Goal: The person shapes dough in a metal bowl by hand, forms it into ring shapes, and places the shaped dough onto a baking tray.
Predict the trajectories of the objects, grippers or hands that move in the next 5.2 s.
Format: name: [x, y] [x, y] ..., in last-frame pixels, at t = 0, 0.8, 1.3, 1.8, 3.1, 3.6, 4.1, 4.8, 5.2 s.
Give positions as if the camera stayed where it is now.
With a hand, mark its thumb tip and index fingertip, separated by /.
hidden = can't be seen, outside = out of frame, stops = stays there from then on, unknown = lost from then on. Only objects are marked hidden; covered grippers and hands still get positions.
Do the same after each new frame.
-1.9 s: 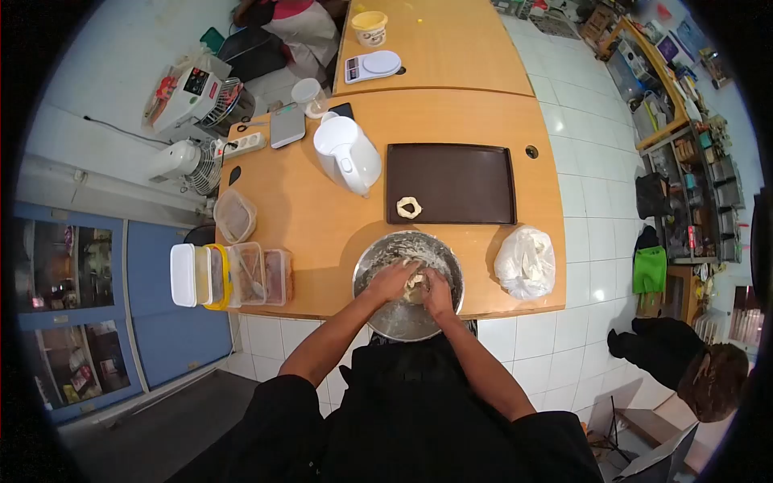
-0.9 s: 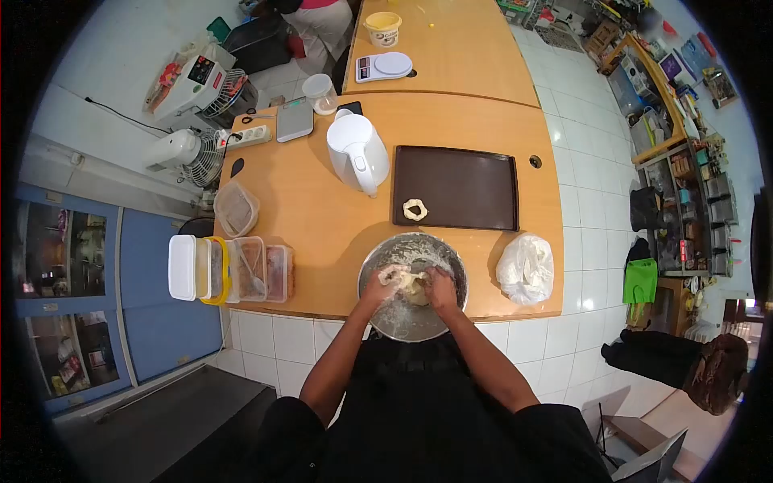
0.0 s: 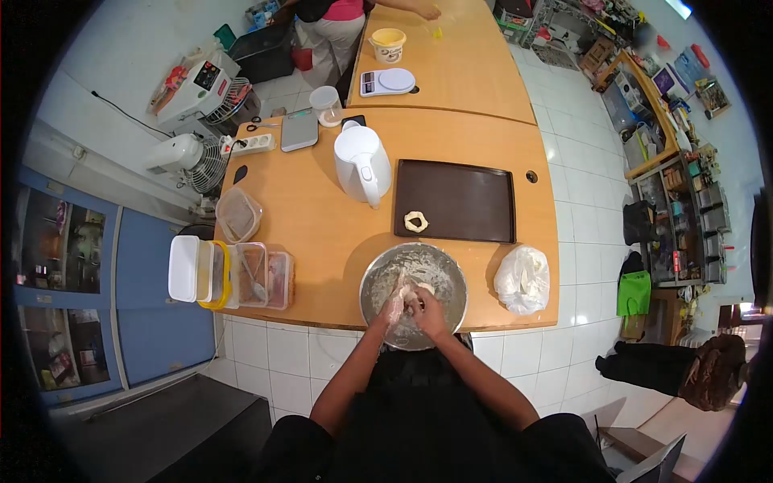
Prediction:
small piece of pale dough: [407, 293] [420, 288] [407, 293] [438, 300] [434, 321] [428, 313] [434, 316] [419, 297] [421, 302]
left hand: [405, 287]/[409, 283] [414, 285]/[413, 280] [386, 279]/[397, 278] [445, 309]/[431, 284] [427, 314]/[428, 294] [428, 309]/[422, 291] [439, 315]/[433, 295] [418, 304]/[410, 285] [420, 311]/[417, 298]
right hand: [411, 299]/[413, 288] [429, 292]/[415, 289] [429, 291]/[407, 287] [442, 278]/[421, 280] [437, 279]/[420, 281] [428, 284]/[410, 292] [444, 273]/[429, 270] [425, 297]/[422, 294] [429, 293]/[427, 287]

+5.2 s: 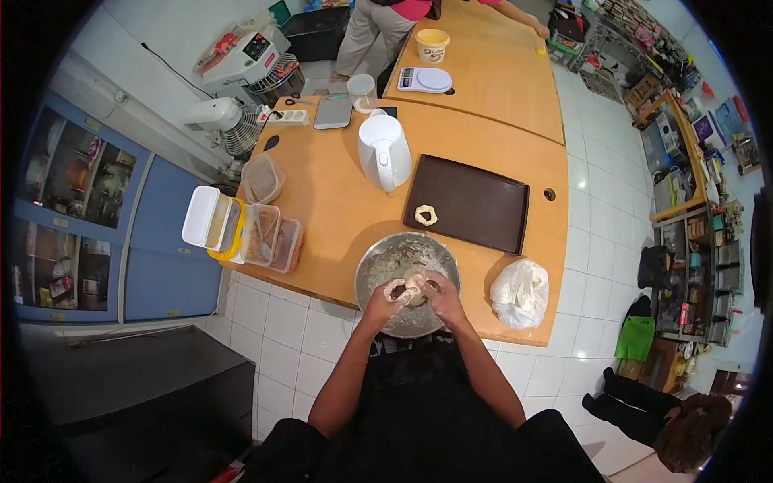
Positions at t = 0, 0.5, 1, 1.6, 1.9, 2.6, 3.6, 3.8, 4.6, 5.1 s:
right hand: [419, 280]/[419, 276] [412, 294]/[413, 290] [416, 297]/[419, 286] [416, 288]/[421, 289] [410, 292]/[410, 291] [418, 297]/[418, 292] [417, 291]/[416, 293] [418, 291]/[415, 289] [419, 289]/[419, 282] [416, 288]/[410, 283]

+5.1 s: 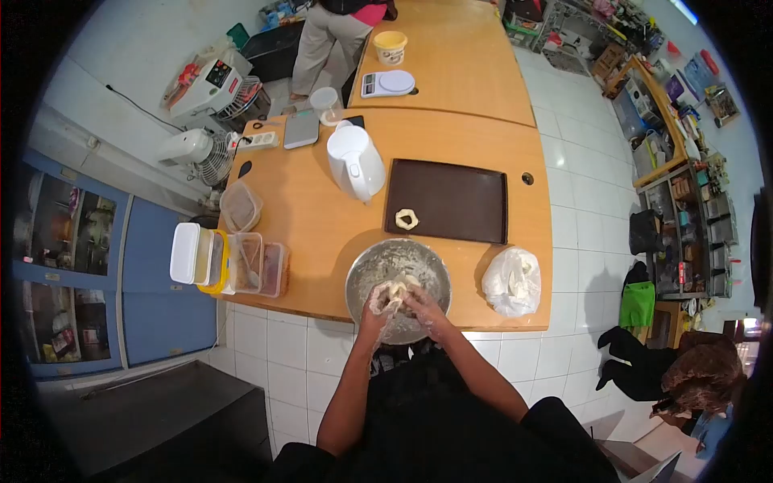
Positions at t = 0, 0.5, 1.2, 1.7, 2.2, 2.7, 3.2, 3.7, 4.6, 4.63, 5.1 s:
small piece of pale dough: [397, 292] [401, 298] [401, 302] [403, 301] [404, 300] [406, 304] [409, 308] [397, 306] stops
left hand: [399, 304]/[393, 287] [397, 311]/[393, 283] [405, 319]/[397, 299] [394, 309]/[398, 298] [378, 296]/[396, 310] [390, 302]/[400, 313] [391, 303]/[407, 321] [378, 293]/[400, 309] [382, 299]/[391, 305] [384, 301]/[392, 306] [394, 310]/[398, 306]
right hand: [405, 295]/[399, 290] [411, 300]/[406, 295] [406, 294]/[401, 295] [417, 299]/[410, 304] [427, 295]/[420, 288] [429, 290]/[409, 312] [433, 283]/[412, 302] [429, 291]/[409, 314] [428, 296]/[404, 320] stops

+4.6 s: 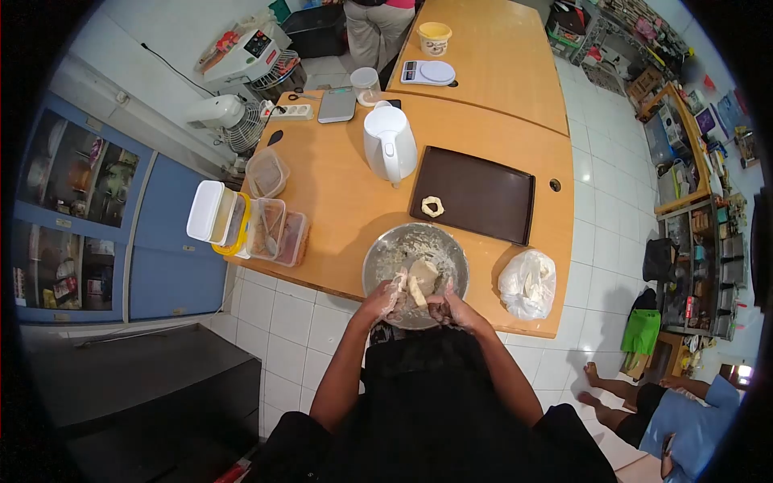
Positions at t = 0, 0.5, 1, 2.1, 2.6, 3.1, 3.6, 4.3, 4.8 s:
small piece of pale dough: [417, 291] [415, 292] [421, 288] [428, 281] [430, 275] [422, 278] [423, 279] [416, 282] [412, 284]
left hand: [402, 282]/[409, 289] [411, 292]/[415, 289] [414, 288]/[419, 286] [414, 288]/[416, 296] [414, 272]/[418, 289] [410, 276]/[412, 288] [408, 271]/[423, 292] [398, 268]/[409, 278] [396, 268]/[403, 281]
right hand: [450, 281]/[419, 303] [444, 283]/[420, 306] [451, 276]/[427, 288] [457, 273]/[436, 265] [460, 263]/[434, 260] [453, 266]/[431, 262] [452, 262]/[435, 254] [441, 278]/[424, 276] [438, 278]/[420, 276]

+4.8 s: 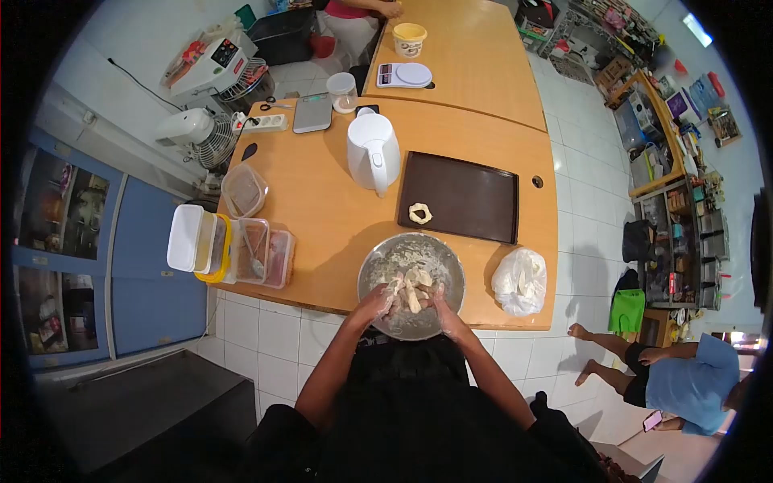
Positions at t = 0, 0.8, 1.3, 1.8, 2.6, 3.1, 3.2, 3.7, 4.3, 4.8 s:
small piece of pale dough: [412, 296] [416, 304] [411, 298] [413, 303] [416, 307] [409, 301] [411, 302] [413, 301] [402, 313] [406, 304]
left hand: [395, 283]/[401, 294] [406, 309]/[408, 319] [398, 298]/[407, 318] [400, 303]/[407, 306] [409, 307]/[408, 327] [393, 288]/[403, 293] [396, 286]/[405, 302] [405, 314]/[409, 311] [399, 311]/[400, 307] [405, 305]/[405, 294]
right hand: [439, 288]/[418, 286] [435, 286]/[415, 284] [433, 295]/[422, 285] [439, 301]/[422, 294] [440, 292]/[421, 287] [435, 297]/[413, 310] [437, 295]/[414, 309] [435, 291]/[424, 294] [413, 306]/[406, 304] [422, 298]/[416, 300]

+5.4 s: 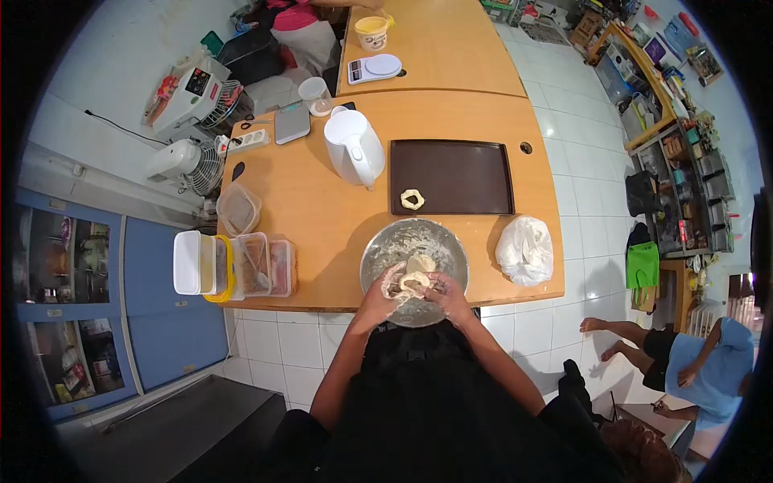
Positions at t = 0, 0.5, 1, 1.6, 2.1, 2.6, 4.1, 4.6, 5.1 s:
small piece of pale dough: [414, 283] [414, 281] [414, 267] [438, 195] stops
left hand: [411, 293]/[405, 266] [415, 291]/[408, 264] [409, 277]/[410, 247] [431, 199]/[436, 177] [432, 199]/[440, 179] [423, 219]/[426, 210] [415, 270]/[416, 254] [414, 275]/[420, 264] [407, 282]/[415, 262]
right hand: [422, 289]/[424, 278] [422, 291]/[423, 276] [424, 277]/[427, 265] [445, 199]/[447, 194] [446, 202]/[452, 197] [446, 214]/[449, 205] [428, 279]/[431, 257] [431, 275]/[427, 267] [431, 274]/[428, 269]

